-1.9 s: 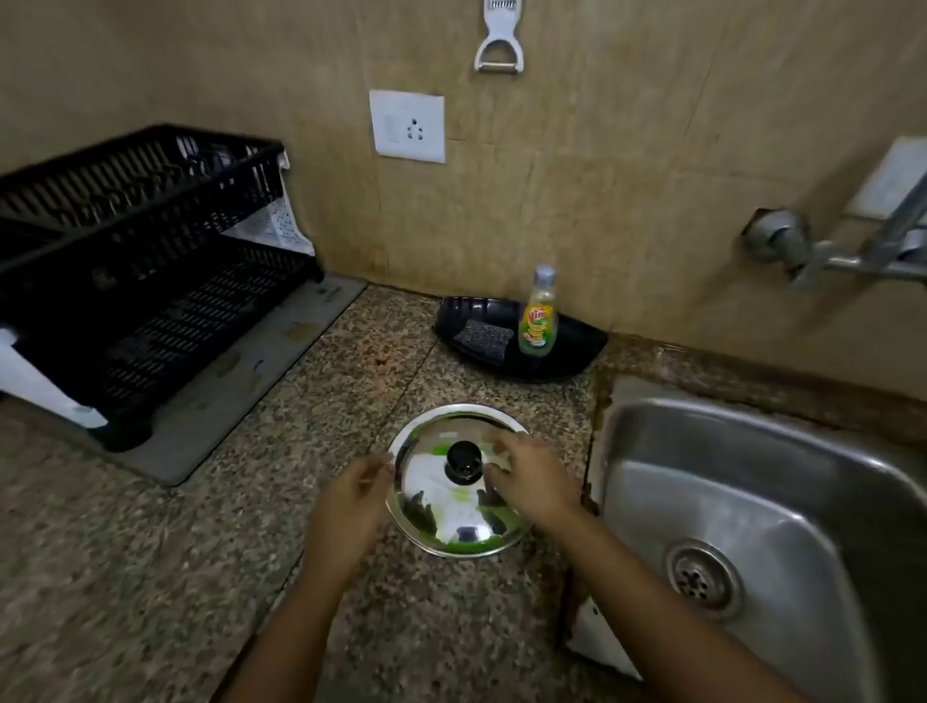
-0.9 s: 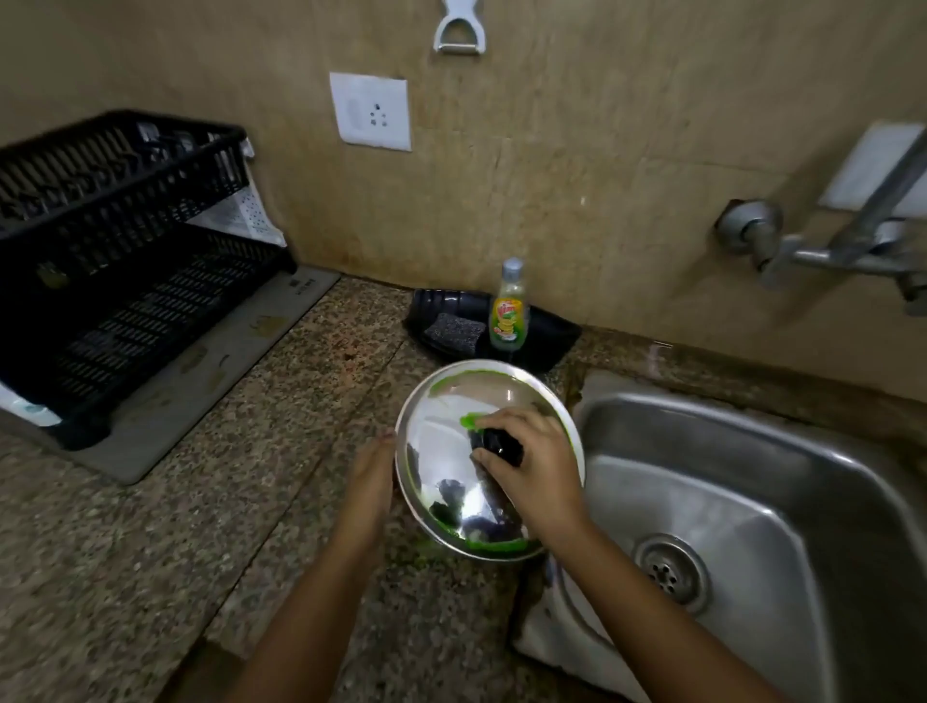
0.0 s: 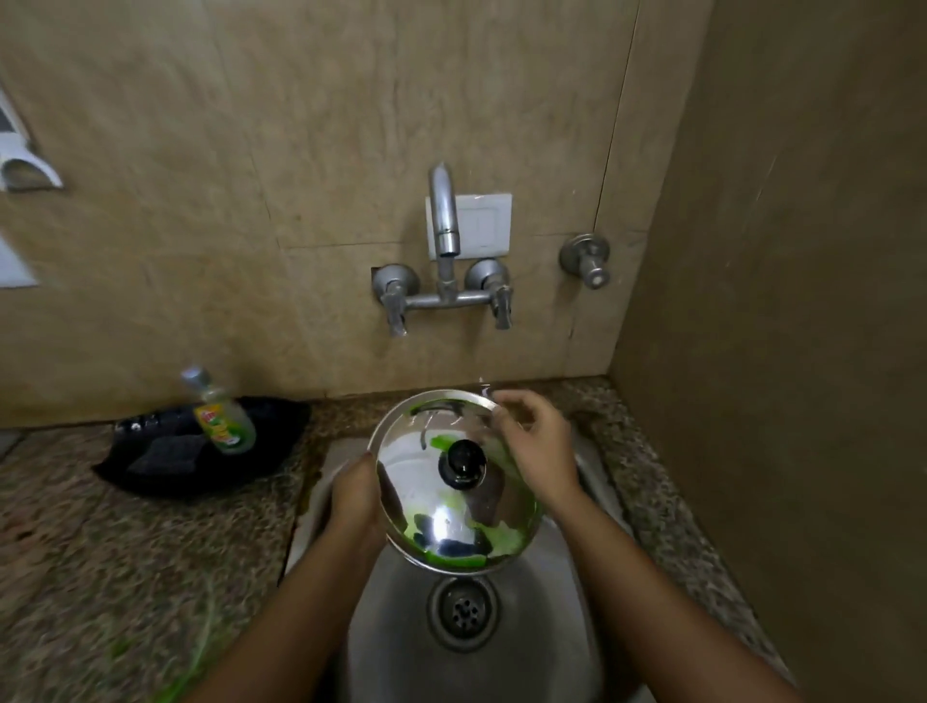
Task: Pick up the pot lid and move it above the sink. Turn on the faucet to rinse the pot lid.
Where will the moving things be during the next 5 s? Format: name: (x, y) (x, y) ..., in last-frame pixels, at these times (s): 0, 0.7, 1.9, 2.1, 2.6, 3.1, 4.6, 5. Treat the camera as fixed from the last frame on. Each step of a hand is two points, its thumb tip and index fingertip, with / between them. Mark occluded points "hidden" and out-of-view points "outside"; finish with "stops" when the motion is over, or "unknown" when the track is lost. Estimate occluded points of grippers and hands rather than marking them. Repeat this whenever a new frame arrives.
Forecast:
steel pot lid with black knob: (456, 481) (441, 466) (462, 447) (451, 442) (456, 444) (450, 444) (450, 422) (443, 409)
left hand: (383, 458)/(400, 460) (368, 433)/(384, 437) (386, 408)/(406, 411) (378, 403)/(401, 406) (373, 406)/(398, 411) (370, 414)/(390, 419) (366, 394)/(388, 408) (358, 387)/(381, 399)
right hand: (495, 410)/(491, 401) (495, 276)/(492, 307) (396, 410)/(402, 359) (438, 379)/(471, 347) (381, 417)/(390, 371) (418, 385)/(418, 360) (473, 430)/(465, 401) (452, 435)/(464, 386)

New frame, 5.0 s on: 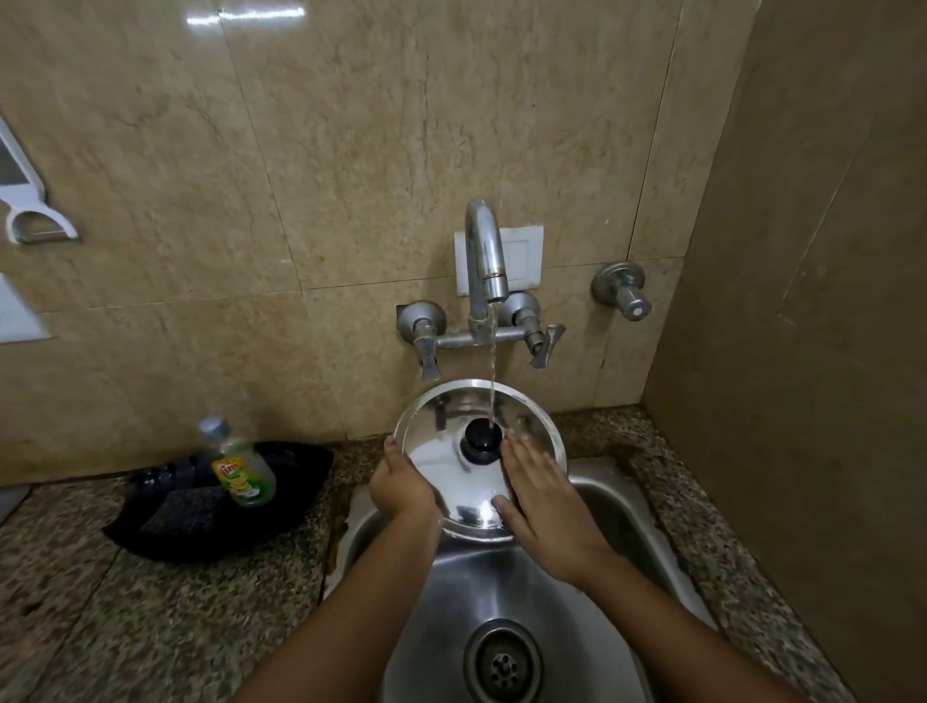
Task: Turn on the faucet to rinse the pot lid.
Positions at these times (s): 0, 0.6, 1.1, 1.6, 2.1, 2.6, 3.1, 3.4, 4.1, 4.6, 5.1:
steel pot lid with black knob: (481, 459) (454, 467) (498, 500) (502, 501) (479, 520) (505, 525) (485, 537) (446, 539) (461, 576) (466, 535) (466, 486)
left hand: (390, 440)/(412, 449) (365, 445)/(388, 452) (410, 444)/(432, 460) (423, 435)/(446, 456) (402, 443)/(423, 467) (439, 441)/(450, 473) (430, 451)/(426, 490) (371, 481)/(386, 512) (368, 555)/(426, 558) (378, 517)/(420, 526) (378, 463)/(416, 477)
right hand: (495, 490)/(503, 433) (536, 513)/(515, 467) (536, 450)/(518, 418) (473, 556)/(446, 514) (514, 481)/(497, 437) (462, 436)/(458, 431) (452, 440)/(445, 431) (526, 500)/(506, 476) (484, 521)/(482, 498) (526, 455)/(510, 454) (495, 538)/(487, 476)

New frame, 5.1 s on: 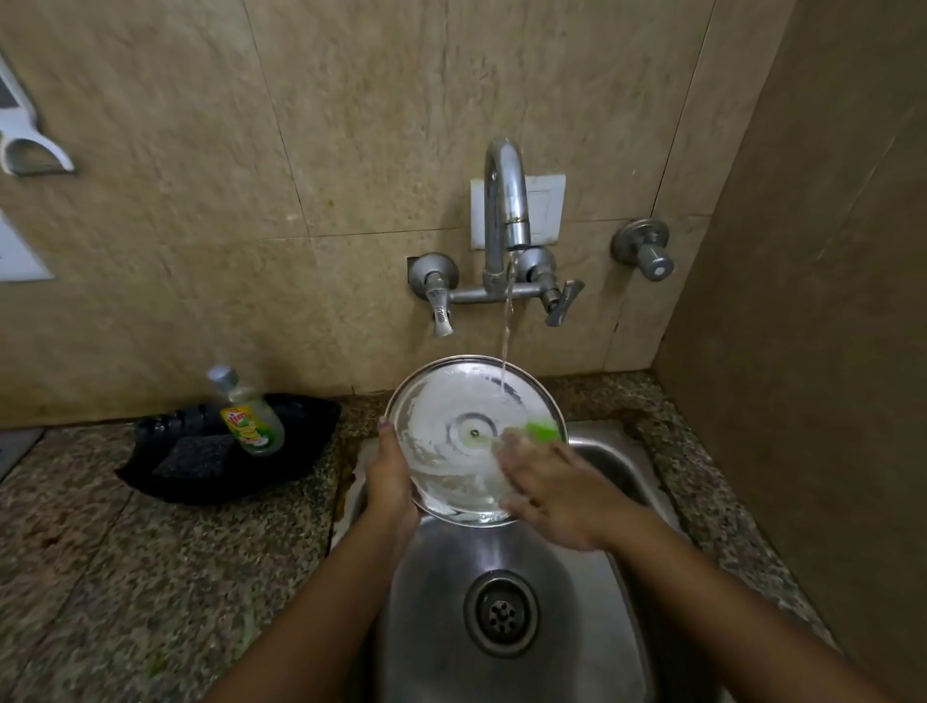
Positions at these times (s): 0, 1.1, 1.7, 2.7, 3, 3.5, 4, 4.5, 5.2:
steel pot lid with black knob: (475, 441) (487, 443) (503, 461) (509, 446) (512, 446) (519, 444) (491, 435) (488, 434) (512, 475)
left hand: (387, 415)/(425, 431) (395, 411)/(433, 425) (418, 415)/(453, 439) (431, 386)/(450, 414) (429, 387)/(449, 415) (429, 385)/(455, 407) (404, 391)/(432, 417) (395, 393)/(427, 414) (476, 427)/(477, 415)
right hand: (504, 491)/(496, 431) (530, 468)/(537, 404) (534, 440)/(546, 388) (563, 264)/(547, 304) (557, 255)/(547, 312) (539, 303)/(553, 319) (505, 475)/(495, 416) (486, 480)/(469, 420) (467, 382)/(489, 393)

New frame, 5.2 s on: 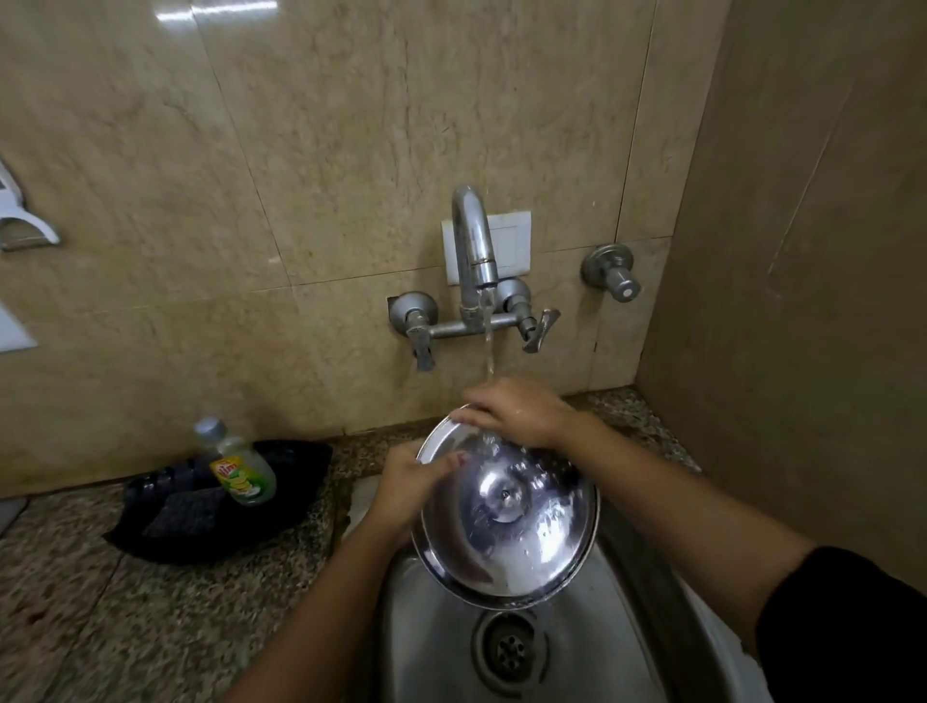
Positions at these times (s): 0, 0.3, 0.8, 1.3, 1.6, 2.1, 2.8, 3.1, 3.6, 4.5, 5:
steel pot lid with black knob: (505, 504) (493, 491) (493, 495) (506, 498) (493, 488) (498, 495) (487, 492) (491, 493) (501, 471) (484, 495) (484, 487)
left hand: (466, 458)/(466, 447) (451, 443)/(449, 433) (451, 449)/(452, 442) (478, 442)/(476, 431) (447, 445)/(451, 438) (461, 427)/(466, 428) (434, 417)/(446, 436) (421, 414)/(446, 440) (412, 425)/(444, 446) (394, 449)/(424, 468) (387, 444)/(419, 464)
right hand: (454, 415)/(477, 424) (492, 386)/(485, 390) (485, 392)/(477, 397) (460, 408)/(454, 398) (501, 384)/(494, 387) (467, 391)/(465, 393) (490, 387)/(491, 393) (494, 389)/(496, 404) (428, 467)/(428, 411) (509, 571)/(468, 526) (542, 433)/(525, 437)

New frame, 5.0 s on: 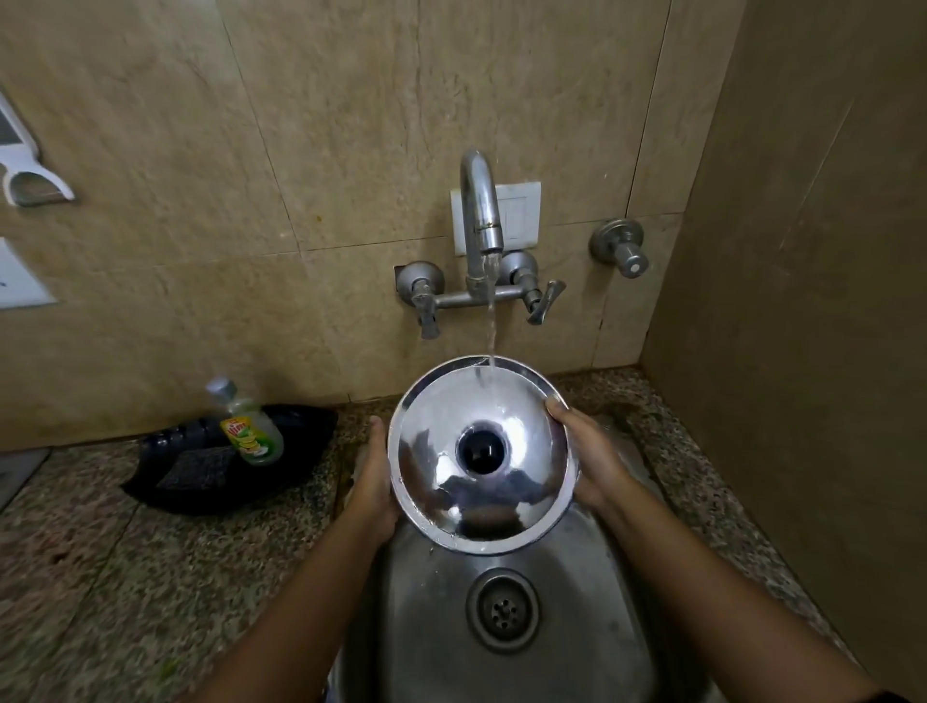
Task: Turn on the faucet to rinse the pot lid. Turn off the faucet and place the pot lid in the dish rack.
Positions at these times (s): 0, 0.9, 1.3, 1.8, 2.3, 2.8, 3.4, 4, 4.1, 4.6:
steel pot lid with black knob: (482, 454) (486, 440) (481, 428) (479, 432) (455, 421) (508, 404) (458, 439) (453, 439) (453, 446) (482, 495)
left hand: (389, 408)/(420, 430) (427, 386)/(438, 401) (427, 378)/(436, 401) (434, 372)/(429, 401) (380, 383)/(395, 402) (442, 364)/(446, 394) (383, 395)/(396, 418) (373, 384)/(378, 427) (376, 388)/(373, 439) (369, 474)/(400, 487)
right hand: (541, 403)/(524, 408) (498, 338)/(514, 368) (480, 339)/(501, 361) (486, 332)/(508, 364) (520, 348)/(510, 376) (575, 374)/(562, 377) (537, 351)/(541, 326) (534, 319)/(540, 300) (529, 334)/(540, 314) (562, 451)/(554, 451)

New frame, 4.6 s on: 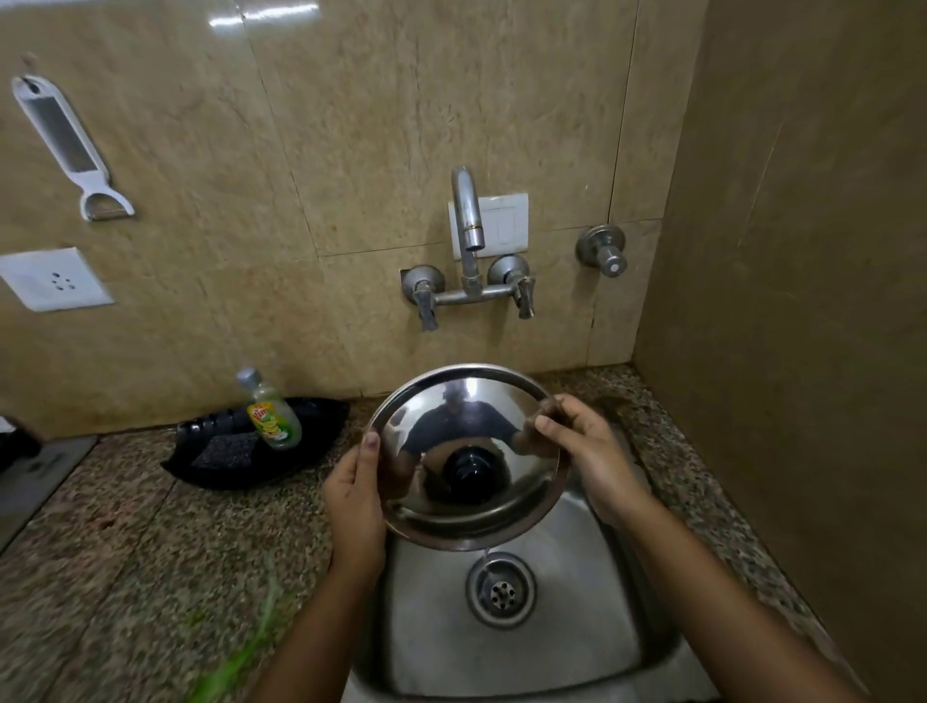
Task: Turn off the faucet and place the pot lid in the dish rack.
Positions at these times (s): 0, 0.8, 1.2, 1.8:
steel pot lid with black knob: (466, 457) (303, 403) outside outside
left hand: (370, 438)/(396, 448) (203, 454)/(217, 434) outside outside
right hand: (536, 420)/(529, 419) (367, 369)/(361, 371) (37, 339)/(20, 342) outside

